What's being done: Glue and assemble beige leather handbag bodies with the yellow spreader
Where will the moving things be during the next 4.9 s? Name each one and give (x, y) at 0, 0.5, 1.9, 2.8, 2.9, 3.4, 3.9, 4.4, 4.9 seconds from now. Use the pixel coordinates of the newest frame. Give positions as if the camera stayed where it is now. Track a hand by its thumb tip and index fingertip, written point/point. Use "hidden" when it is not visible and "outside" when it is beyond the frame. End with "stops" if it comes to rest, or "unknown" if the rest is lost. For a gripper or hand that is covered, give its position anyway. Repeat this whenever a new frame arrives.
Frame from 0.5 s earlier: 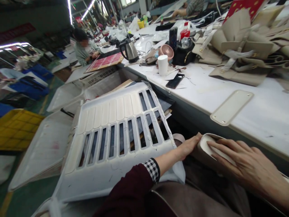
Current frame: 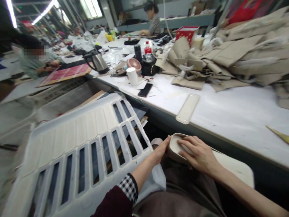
beige leather handbag body: (196, 160) (204, 155) (199, 153) (205, 157) (205, 156) (206, 156) (206, 156) (203, 155) (202, 153)
cream oblong base insert: (212, 162) (215, 159) (206, 157) (216, 160) (217, 160) (216, 160) (215, 160) (212, 158) (210, 157)
right hand: (182, 151)/(180, 144) (186, 151)/(184, 146) (190, 151)/(189, 147) (187, 151)/(187, 146) (188, 151)/(187, 146) (186, 152)/(186, 147) (186, 153)/(185, 148) (186, 152)/(184, 138) (187, 153)/(183, 140)

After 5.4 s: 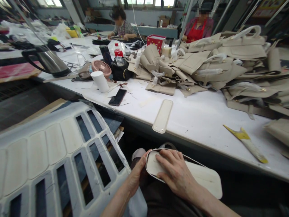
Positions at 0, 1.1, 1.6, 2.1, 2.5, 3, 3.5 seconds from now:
beige leather handbag body: (178, 169) (181, 170) (183, 170) (184, 170) (183, 173) (181, 168) (192, 178)
cream oblong base insert: (184, 173) (189, 174) (190, 174) (190, 174) (189, 176) (186, 170) (194, 180)
left hand: (144, 156)/(152, 153) (148, 155)/(153, 155) (151, 157)/(155, 156) (154, 156)/(158, 157) (150, 156)/(155, 151) (149, 155)/(152, 148) (154, 158)/(165, 154)
right hand: (160, 171)/(156, 159) (159, 172)/(157, 158) (160, 171)/(158, 157) (160, 171)/(159, 160) (161, 172)/(152, 157) (159, 170)/(153, 159) (182, 164)/(177, 154)

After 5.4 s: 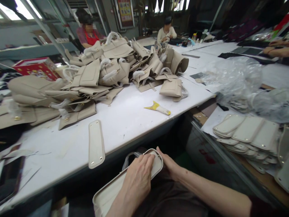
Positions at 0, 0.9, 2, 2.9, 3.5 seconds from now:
left hand: (149, 168)/(157, 158) (147, 161)/(152, 154) (152, 154)/(154, 153) stops
right hand: (158, 147)/(152, 160) (155, 162)/(160, 167) (156, 156)/(161, 165) (160, 156)/(158, 164) (153, 155)/(157, 165)

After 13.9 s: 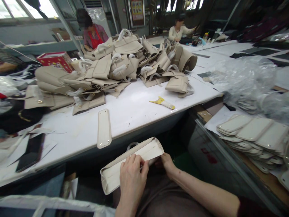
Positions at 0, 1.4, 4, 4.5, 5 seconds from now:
beige leather handbag body: (132, 164) (132, 162) (133, 163) (138, 159) (136, 158)
cream oblong base insert: (132, 165) (132, 162) (133, 163) (138, 159) (136, 158)
yellow spreader: (163, 103) (163, 103) (168, 132) hidden hidden
left hand: (145, 161)/(143, 167) (126, 177)/(126, 179) (135, 133)/(139, 131) (168, 127)/(167, 149) (169, 138)/(164, 150)
right hand: (158, 152)/(157, 157) (138, 190)/(130, 178) (163, 132)/(163, 136) unknown

